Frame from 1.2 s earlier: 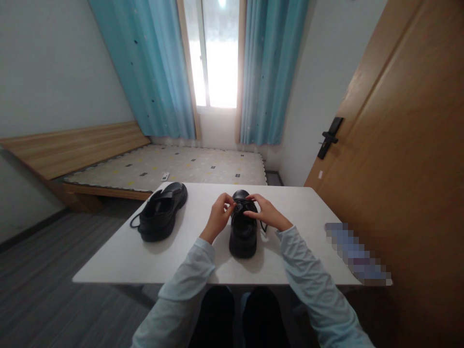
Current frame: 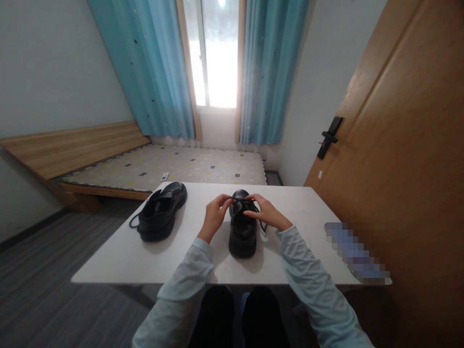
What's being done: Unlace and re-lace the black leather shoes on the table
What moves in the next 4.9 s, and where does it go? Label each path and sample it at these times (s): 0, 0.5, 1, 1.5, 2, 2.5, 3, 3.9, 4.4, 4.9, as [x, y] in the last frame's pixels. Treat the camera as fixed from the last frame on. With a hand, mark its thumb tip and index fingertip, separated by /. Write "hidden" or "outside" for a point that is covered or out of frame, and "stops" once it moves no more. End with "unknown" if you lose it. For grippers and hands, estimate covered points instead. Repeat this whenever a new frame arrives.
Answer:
left hand: [232, 199]/[234, 201] [233, 200]/[234, 202] [231, 199]/[232, 199] [231, 205]/[230, 204] [223, 200]/[222, 201] [230, 206]/[233, 197] [231, 203]/[233, 201] [236, 202]/[234, 203] [234, 201]/[234, 202] [236, 205]/[235, 202]

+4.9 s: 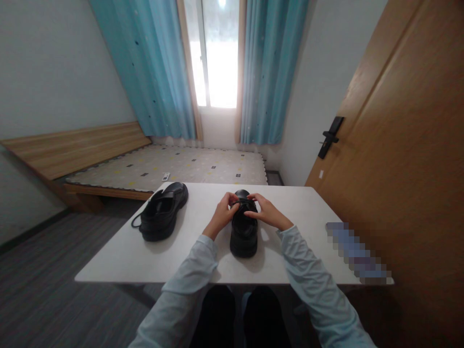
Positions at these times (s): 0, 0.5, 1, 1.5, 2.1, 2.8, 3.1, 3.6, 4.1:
black shoelace: [241, 203] [237, 203] [237, 202] [236, 203] [234, 201] [228, 199] [226, 198] [236, 204] [246, 202]
left hand: [237, 205]/[236, 201] [233, 199]/[230, 200] [230, 199]/[228, 199] [232, 202]/[231, 198] [226, 202]/[226, 202] [210, 190]/[209, 192] [205, 192]/[203, 190] [211, 192]/[217, 192] [243, 210]/[241, 195]
right hand: [245, 214]/[246, 199] [245, 213]/[246, 199] [246, 214]/[247, 199] [246, 213]/[247, 199] [246, 213]/[247, 199] [246, 214]/[247, 199] [247, 213]/[248, 200] [250, 203]/[249, 199] [252, 202]/[252, 201]

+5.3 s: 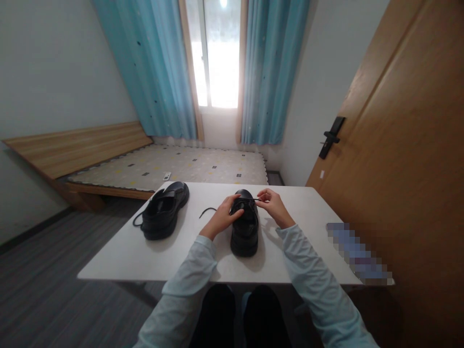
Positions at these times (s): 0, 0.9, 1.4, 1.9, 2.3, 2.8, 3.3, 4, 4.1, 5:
black shoelace: [251, 200] [250, 198] [249, 200] [249, 199] [249, 200] [247, 200] [247, 200] [249, 198] [250, 196] [260, 196]
right hand: [256, 202]/[259, 197] [258, 197]/[262, 193] [258, 200]/[255, 199] [255, 202]/[256, 203] [256, 202]/[257, 203] [256, 202]/[257, 203] [256, 202]/[256, 203] [259, 197]/[260, 199] [260, 195]/[263, 197] [273, 186]/[275, 188]

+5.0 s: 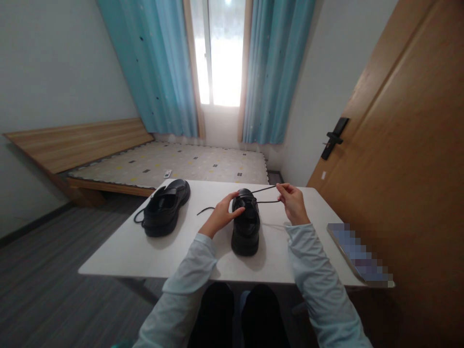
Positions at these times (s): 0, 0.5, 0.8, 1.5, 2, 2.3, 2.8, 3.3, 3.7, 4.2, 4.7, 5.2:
black shoelace: [263, 195] [269, 185] [254, 199] [247, 199] [247, 201] [248, 201] [257, 197] [265, 197] [267, 195] [262, 205] [262, 209] [241, 199]
left hand: [243, 208]/[240, 194] [243, 208]/[240, 196] [238, 200]/[241, 196] [234, 201]/[238, 199] [235, 203]/[238, 200] [233, 202]/[238, 200] [230, 196]/[237, 199] [234, 200]/[237, 199] stops
right hand: [276, 185]/[278, 187] [285, 182]/[285, 182] [260, 193]/[261, 191] [249, 212]/[250, 199] [251, 204]/[253, 200] [252, 205]/[251, 202] [268, 189]/[271, 190] [287, 182]/[291, 182] [289, 181]/[293, 179] [266, 195]/[263, 197] [262, 193]/[263, 191] [246, 209]/[246, 193]

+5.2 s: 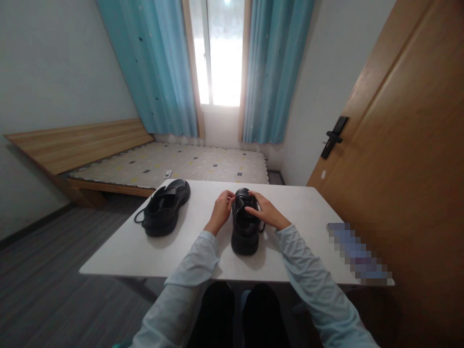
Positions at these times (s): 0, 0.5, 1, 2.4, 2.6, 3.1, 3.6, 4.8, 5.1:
black shoelace: [241, 198] [235, 194] [231, 199] [215, 195] [219, 200] [229, 202] [220, 194] [201, 186] [216, 199]
left hand: [233, 198]/[234, 198] [228, 192]/[228, 193] [228, 198]/[230, 199] [193, 184]/[198, 189] [213, 186]/[215, 190] [232, 202]/[230, 203] [215, 186]/[221, 193] [202, 183]/[205, 186] [221, 199]/[223, 198]

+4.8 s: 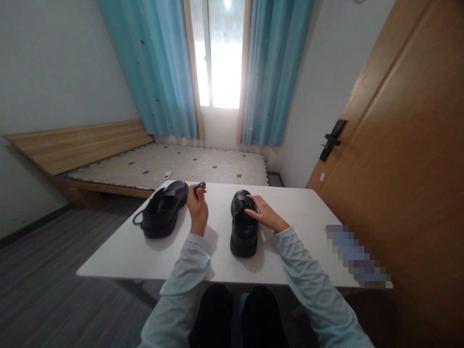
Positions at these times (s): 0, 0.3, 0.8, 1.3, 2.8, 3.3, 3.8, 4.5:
black shoelace: [199, 189] [214, 201] [200, 204] [193, 209] stops
left hand: [200, 186]/[203, 188] [219, 201]/[221, 200] [197, 205]/[200, 203] [221, 198]/[223, 196] [248, 214]/[249, 217] [251, 219]/[248, 221] [251, 219]/[249, 222] [248, 217]/[249, 219]
right hand: [246, 210]/[245, 196] [245, 211]/[244, 196] [245, 211]/[244, 197] [245, 209]/[243, 198] [252, 203]/[246, 198] stops

